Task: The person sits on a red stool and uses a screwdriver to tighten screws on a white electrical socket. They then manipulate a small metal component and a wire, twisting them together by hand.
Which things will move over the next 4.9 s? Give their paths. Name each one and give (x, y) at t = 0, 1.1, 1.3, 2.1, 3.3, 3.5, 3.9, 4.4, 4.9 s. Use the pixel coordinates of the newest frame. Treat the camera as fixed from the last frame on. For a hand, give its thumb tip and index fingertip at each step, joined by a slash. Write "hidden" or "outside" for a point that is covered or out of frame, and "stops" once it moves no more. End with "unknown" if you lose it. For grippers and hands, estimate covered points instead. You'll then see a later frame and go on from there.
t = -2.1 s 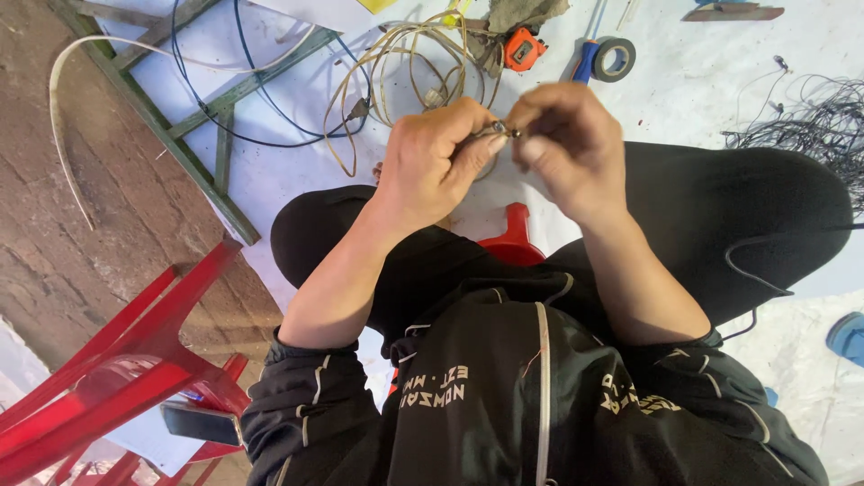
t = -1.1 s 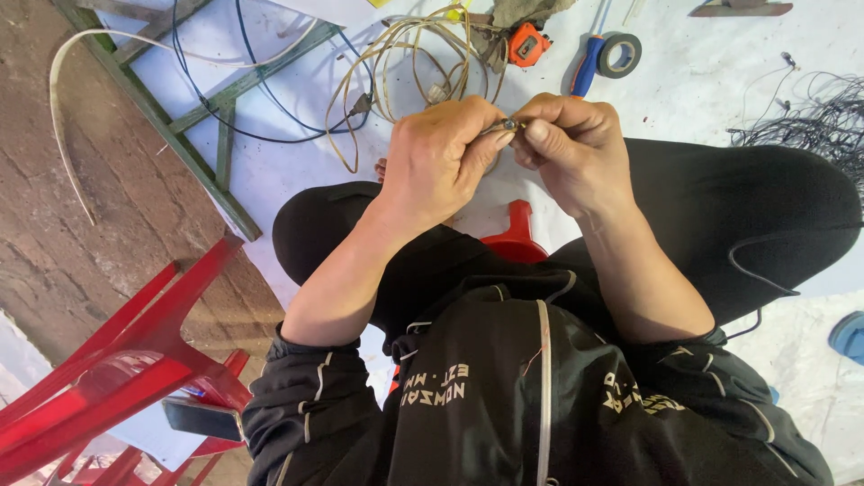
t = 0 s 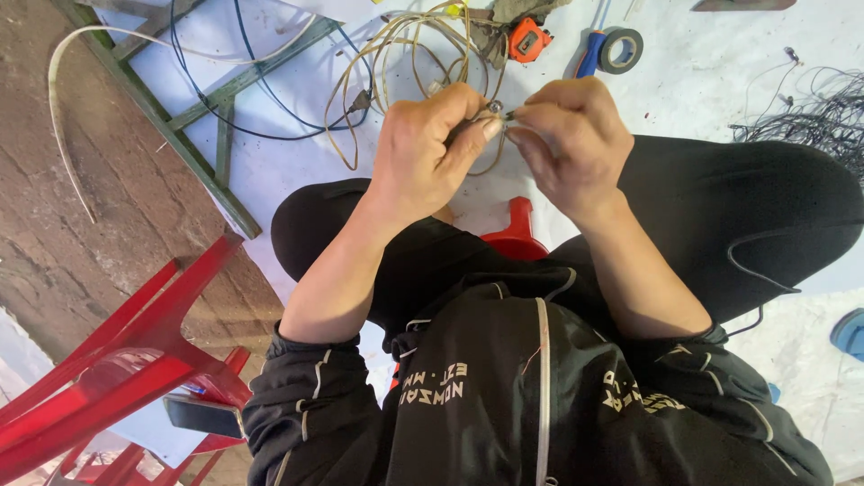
short beige wire: (483, 119) (488, 119) (489, 118) (487, 108) (725, 101) (743, 115) (724, 133) (708, 142) (684, 148)
small metal component: (495, 108) (503, 105) (503, 108) (506, 95) hidden hidden (767, 93) (724, 118) (696, 136)
left hand: (494, 118)/(464, 140) (500, 119)/(474, 141) (505, 121)/(484, 142) (507, 109)/(492, 126) (398, 140)/(392, 138) (393, 141)/(394, 140) (467, 41)/(473, 30) outside (668, 175)/(673, 153)
right hand: (513, 126)/(524, 111) (507, 119)/(514, 117) (518, 122)/(517, 123) (531, 106)/(524, 96) (847, 91)/(856, 110) (832, 107)/(836, 123) (787, 120)/(784, 142) (738, 139)/(746, 145) (727, 132)/(738, 138)

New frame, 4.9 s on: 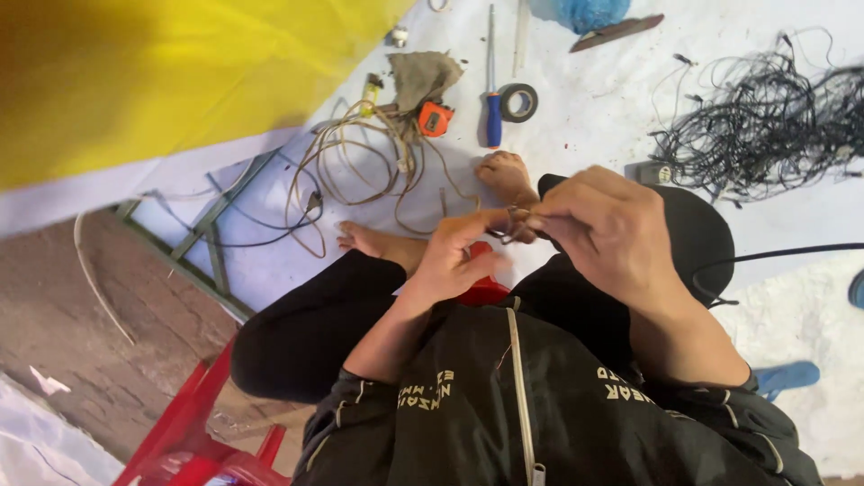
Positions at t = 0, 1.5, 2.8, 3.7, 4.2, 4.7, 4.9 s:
short beige wire: (510, 227) (415, 261) (406, 260) (414, 245) (412, 243) (373, 218) (365, 200)
small metal component: (517, 216) (436, 255) (416, 250) (419, 242) hidden hidden hidden
left hand: (506, 251)/(518, 224) (419, 259)/(428, 249) (401, 260)/(404, 244) (407, 251)/(418, 256) (409, 244)/(410, 238) (375, 217)/(355, 178) (361, 201)/(349, 173)
right hand: (531, 213)/(540, 216) (433, 245)/(440, 255) (414, 250)/(418, 241) (419, 244)/(420, 232) (427, 216)/(432, 230) (538, 51)/(534, 47) (509, 83)/(507, 78)

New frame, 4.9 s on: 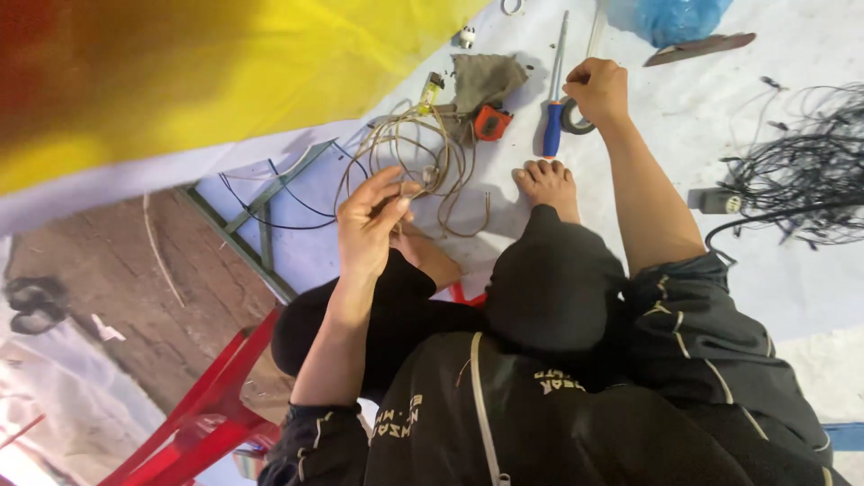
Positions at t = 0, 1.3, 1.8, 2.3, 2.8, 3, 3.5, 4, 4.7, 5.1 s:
short beige wire: (412, 198) (440, 214) (390, 252) (408, 234) (415, 219) (416, 221) (395, 220) (422, 228) (421, 206) (428, 211)
left hand: (408, 199)/(399, 170) (442, 235)/(455, 233) (392, 261)/(405, 252) (402, 249)/(414, 249) (416, 233)/(427, 229) (416, 240)/(426, 234) (398, 210)/(397, 221) (425, 213)/(439, 207) (445, 204)/(450, 215) (443, 225)/(446, 237)
right hand: (570, 89)/(569, 84) (417, 220)/(410, 218) (382, 256)/(380, 191) (405, 230)/(412, 220) (423, 201)/(422, 194) (429, 206)/(426, 196) (436, 196)/(431, 198) (425, 214)/(416, 201) (428, 198)/(414, 186) (438, 200)/(441, 199)

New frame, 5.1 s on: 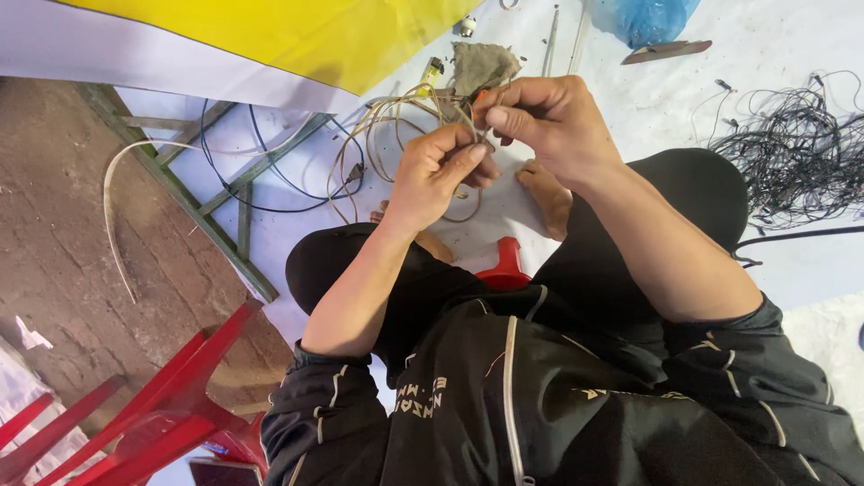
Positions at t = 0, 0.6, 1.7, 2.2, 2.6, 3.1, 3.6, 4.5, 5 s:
short beige wire: (471, 132) (482, 145) (495, 125) (514, 91) (480, 129) (462, 140) (464, 138) (455, 141) (462, 153)
left hand: (484, 148)/(482, 164) (489, 156)/(497, 153) (469, 132)/(483, 136) (468, 140)/(481, 136) (457, 143)/(469, 137) (463, 146)/(474, 151) (465, 147)/(468, 161) (453, 147)/(456, 158) (466, 152)/(470, 171)
right hand: (487, 114)/(485, 120) (481, 136)/(481, 132) (478, 122)/(486, 128) (505, 95)/(508, 89) (477, 124)/(489, 128) (470, 128)/(467, 134) (464, 131)/(470, 130) (479, 122)/(473, 121) (466, 151)/(464, 131)

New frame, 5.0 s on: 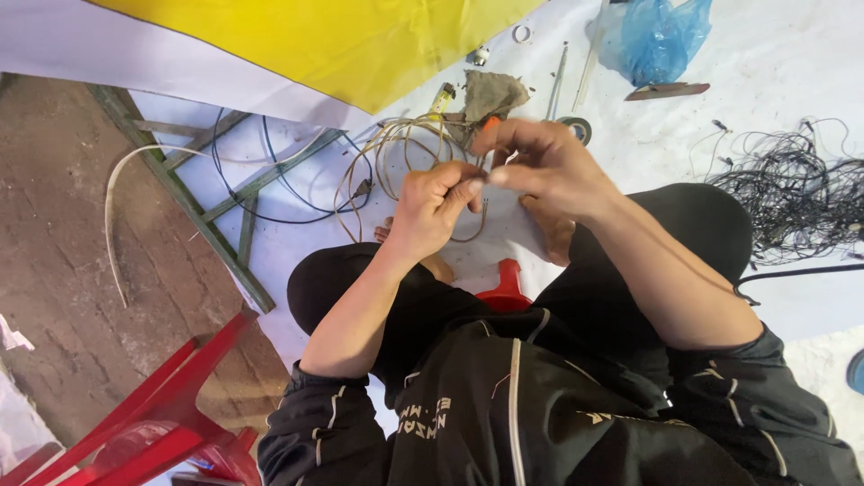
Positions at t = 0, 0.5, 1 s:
left hand: (482, 175)/(485, 193) (470, 178)/(469, 198) (467, 169)/(470, 177)
right hand: (483, 174)/(481, 155) (581, 80)/(572, 110) (511, 133)/(507, 122)

